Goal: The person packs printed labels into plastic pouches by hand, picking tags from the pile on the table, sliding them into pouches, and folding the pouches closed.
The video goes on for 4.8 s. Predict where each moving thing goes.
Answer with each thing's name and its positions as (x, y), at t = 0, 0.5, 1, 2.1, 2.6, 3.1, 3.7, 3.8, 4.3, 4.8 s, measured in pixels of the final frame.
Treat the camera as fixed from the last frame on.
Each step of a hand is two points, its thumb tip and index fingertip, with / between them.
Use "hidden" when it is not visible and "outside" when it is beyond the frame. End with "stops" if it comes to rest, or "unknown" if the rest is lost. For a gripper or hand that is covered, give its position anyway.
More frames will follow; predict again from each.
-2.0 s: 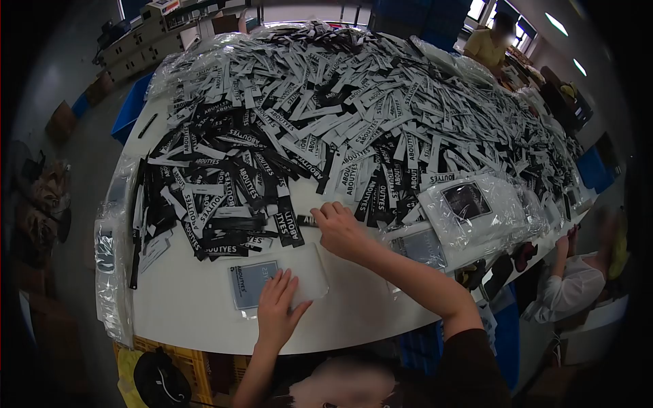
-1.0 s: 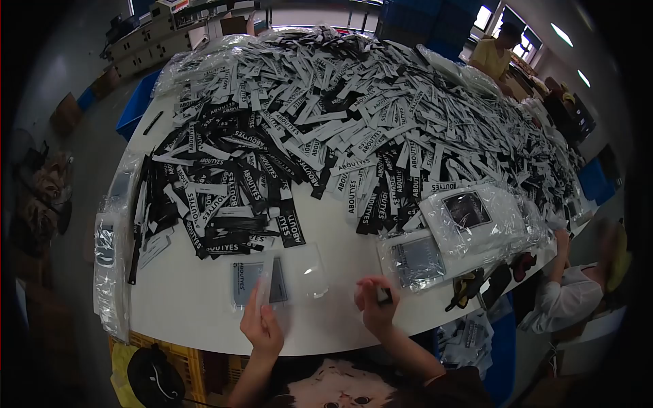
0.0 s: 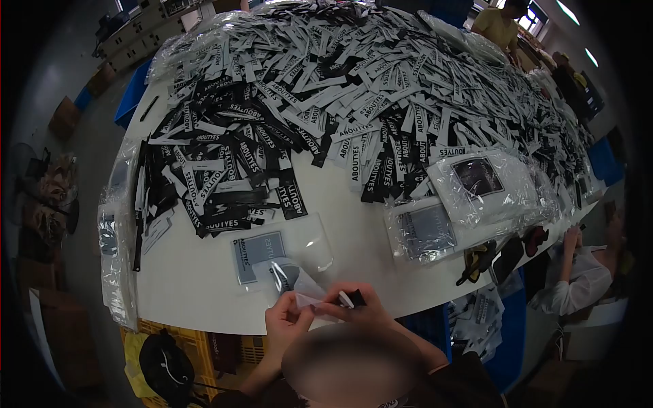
clear plastic pouch with grey printed panel: (290, 285) (296, 288) (332, 300) (325, 326) (336, 308) hidden hidden hidden hidden hidden
pair of black and white printed labels: (352, 299) (362, 298) (386, 285) hidden hidden hidden hidden hidden hidden hidden
pair of black and white printed labels: hidden hidden hidden hidden hidden hidden hidden (290, 189) (349, 201) (374, 295)
black ABOUTYES label: (291, 196) (291, 196) (291, 196) (291, 196) (291, 196) (291, 196) (291, 196) (291, 198) (325, 205) (325, 205)
left hand: (313, 305)/(311, 300) (307, 306)/(290, 294) (348, 316)/(319, 268) (324, 315)/(317, 312) (328, 297)/(327, 292) (314, 286)/(306, 267) (309, 274)/(302, 254) (305, 272)/(301, 253) (298, 277)/(294, 255) (296, 275)/(295, 254)
right hand: (322, 320)/(320, 306) (334, 306)/(333, 284) (372, 278)/(367, 263) (341, 325)/(339, 321) (345, 301)/(345, 297) (443, 323)/(439, 302) (299, 174)/(310, 167) (283, 192)/(298, 159) (338, 190)/(348, 183) (359, 287)/(366, 285)

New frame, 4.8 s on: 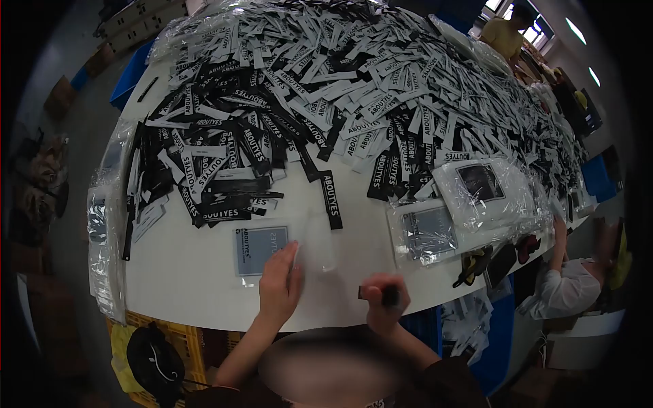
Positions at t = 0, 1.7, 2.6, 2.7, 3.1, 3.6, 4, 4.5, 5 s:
clear plastic pouch with grey printed panel: (280, 250) (282, 256) (282, 256) (282, 256) (268, 256) (291, 287) (279, 296) (288, 289) (305, 305)
pair of black and white printed labels: (381, 294) (489, 301) (376, 299) (395, 298) (389, 285) (346, 307) (324, 326) (362, 306) (408, 277)
left hand: (299, 271)/(299, 249) (323, 300)/(345, 298) (369, 332)/(361, 319) (350, 311)/(342, 291) (285, 278)/(281, 260) (324, 322)/(323, 298) (324, 315)/(317, 306) (333, 322)/(328, 297) (341, 321)/(333, 269)
right hand: (366, 286)/(372, 283) (426, 280)/(417, 295) (372, 308)/(363, 276) (396, 302)/(393, 289) (370, 281)/(371, 286) (334, 310)/(339, 307) (322, 314)/(317, 288) (343, 310)/(342, 295) (410, 271)/(399, 260)

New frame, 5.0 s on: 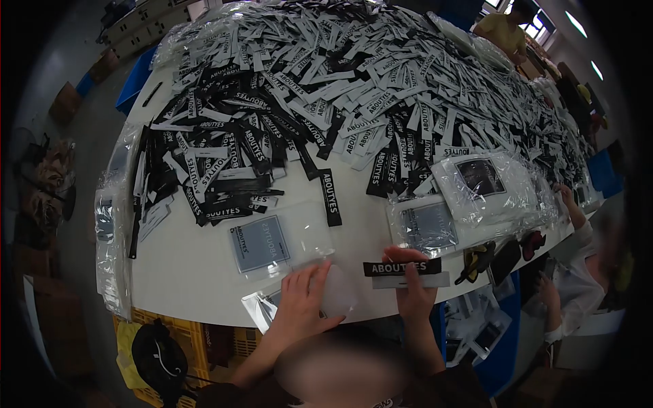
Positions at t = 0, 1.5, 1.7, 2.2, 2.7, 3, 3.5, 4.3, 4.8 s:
clear plastic pouch with grey printed panel: (301, 299) (343, 305) (352, 307) (378, 311) hidden hidden hidden hidden hidden
left hand: (340, 317)/(330, 264) (336, 299)/(330, 297) (346, 309)/(342, 302) (359, 308)/(359, 293) (311, 265)/(302, 243) (312, 267)/(303, 246) (304, 204)/(295, 183) (320, 267)/(312, 237) (311, 276)/(303, 248)
right hand: (407, 266)/(396, 255) (352, 305)/(349, 301) (358, 307)/(359, 305) (399, 307)/(398, 293) (390, 192)/(382, 168) (348, 94)/(360, 80) (340, 47)/(355, 46) (318, 98)/(329, 89) (339, 97)/(334, 69)

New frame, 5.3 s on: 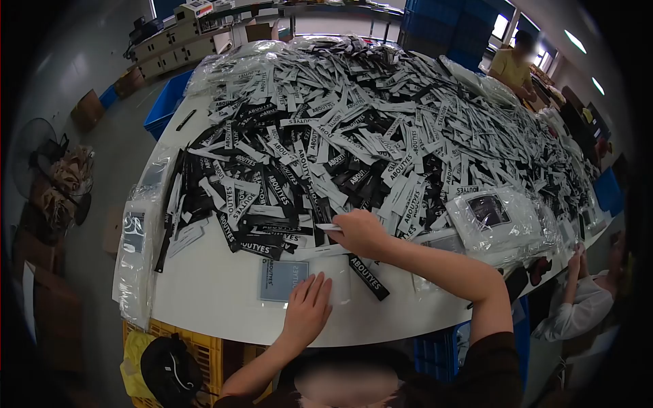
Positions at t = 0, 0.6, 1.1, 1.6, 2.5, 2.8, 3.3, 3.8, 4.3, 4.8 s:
clear plastic pouch with grey printed panel: (302, 280) (302, 283) (309, 294) (310, 310) (325, 328) (327, 327) (349, 338) (349, 329) (354, 350) (360, 352)
pair of black and white printed labels: (332, 227) (405, 271) (410, 304) (353, 326) (402, 311) (430, 292) (393, 305) (375, 307) (358, 346) hidden
left hand: (328, 306)/(329, 282) (323, 301)/(321, 284) (332, 316)/(338, 294) (332, 327)/(331, 310) (377, 342)/(376, 312) (374, 334)/(364, 305) (351, 319)/(344, 301) (345, 315)/(345, 310) (352, 331)/(351, 327) (366, 346)/(362, 337)
right hand: (333, 237)/(340, 233) (385, 259)/(386, 255) (388, 299)/(387, 310) (340, 331)/(338, 319) (379, 316)/(378, 310) (424, 287)/(415, 277) (389, 306)/(387, 290) (382, 312)/(384, 285) (385, 337)/(371, 333) (386, 350)/(380, 346)

